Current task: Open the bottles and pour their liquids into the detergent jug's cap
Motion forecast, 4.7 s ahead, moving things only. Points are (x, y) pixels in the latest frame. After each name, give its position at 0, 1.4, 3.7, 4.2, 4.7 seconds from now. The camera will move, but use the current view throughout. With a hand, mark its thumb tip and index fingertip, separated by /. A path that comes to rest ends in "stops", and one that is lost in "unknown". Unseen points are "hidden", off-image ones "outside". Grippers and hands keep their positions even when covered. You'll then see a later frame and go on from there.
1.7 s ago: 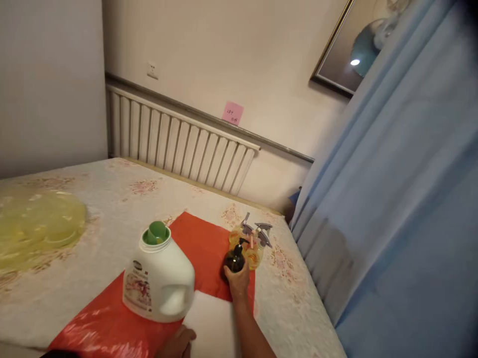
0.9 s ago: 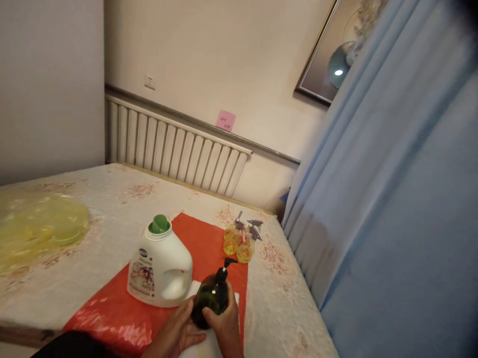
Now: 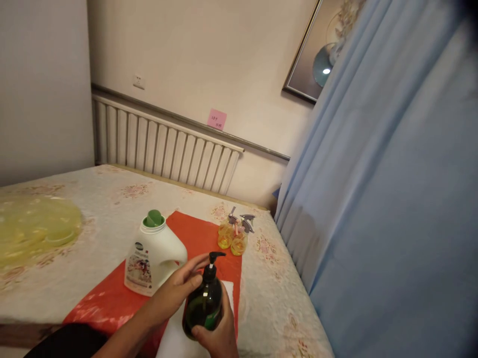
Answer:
dark green bottle: (202, 307) (202, 308) (188, 234) (176, 219) (171, 218)
black pump dispenser head: (211, 266) (189, 249) hidden hidden hidden
left hand: (202, 274)/(208, 259) (196, 258)/(198, 241) unknown
right hand: (198, 331)/(213, 280) (198, 339)/(213, 281) (186, 250)/(193, 218) (183, 234)/(177, 208) (183, 229)/(172, 205)

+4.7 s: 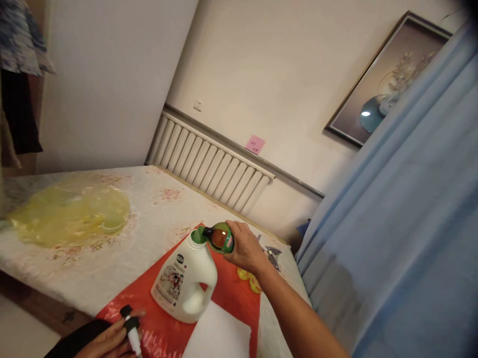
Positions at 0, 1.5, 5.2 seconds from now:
dark green bottle: (220, 238) (220, 236) (214, 226)
right hand: (229, 252)/(224, 225) (233, 246)/(222, 223) (224, 228)/(211, 217)

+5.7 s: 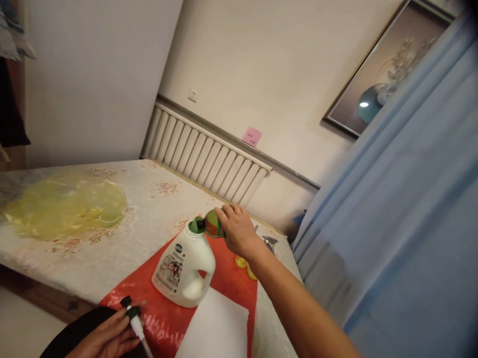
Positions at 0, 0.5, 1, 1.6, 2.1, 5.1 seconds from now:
dark green bottle: (214, 224) (221, 264) (229, 308) (227, 315) (227, 321) (192, 237)
black pump dispenser head: (132, 311) (150, 269) (177, 251) (207, 281) (211, 281) (205, 225)
left hand: (132, 321)/(139, 295) (161, 275)/(164, 263) (197, 259)/(196, 245) (225, 294)/(225, 277) (231, 295)/(230, 278) unknown

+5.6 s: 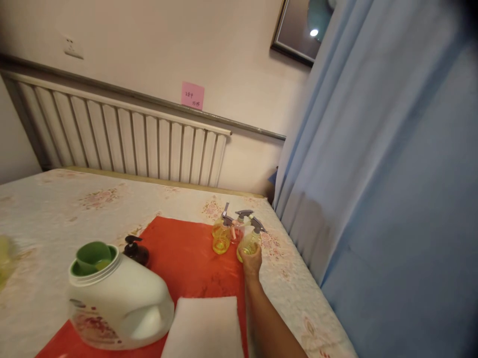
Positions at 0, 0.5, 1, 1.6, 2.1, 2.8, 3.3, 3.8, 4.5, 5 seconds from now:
pale yellow ribbed spray bottle: (248, 249) (230, 322) outside outside outside outside outside outside outside outside
gray and pale green spray trigger head: (256, 226) (240, 270) outside outside outside outside outside outside outside outside
right hand: (241, 247)/(254, 242) (223, 333)/(232, 288) outside outside outside outside outside outside outside outside

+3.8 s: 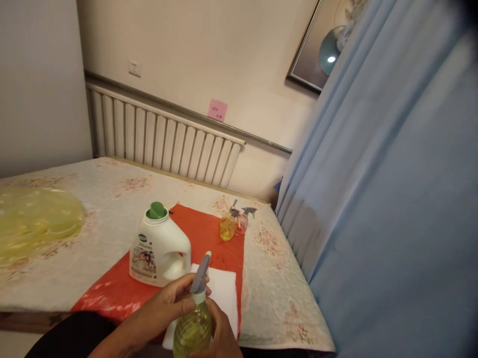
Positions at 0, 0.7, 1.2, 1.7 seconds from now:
gray and pale green spray trigger head: (201, 275) (196, 270) (183, 251) (186, 258)
left hand: (200, 305)/(205, 288) (201, 295)/(199, 285) (188, 267)/(192, 259) (185, 269)/(189, 261)

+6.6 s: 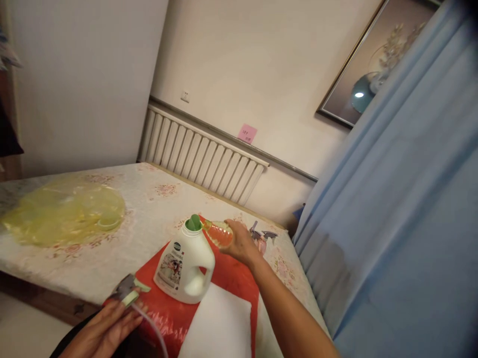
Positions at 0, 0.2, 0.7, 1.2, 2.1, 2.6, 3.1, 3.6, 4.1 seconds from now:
pale yellow ribbed spray bottle: (219, 234) (226, 256) (233, 296) (230, 305) (231, 320) (236, 338) (235, 356) (238, 354) (241, 353)
gray and pale green spray trigger head: hidden (140, 258) (179, 235) (201, 244) (223, 264) (228, 261) (238, 264) (244, 265) (252, 267)
right hand: (224, 247)/(223, 223) (222, 273)/(228, 244) (228, 321)/(238, 276) (223, 333)/(233, 283) (222, 349)/(230, 292) outside/(233, 302) (256, 353)/(229, 309) (260, 351)/(232, 312) (263, 346)/(238, 320)

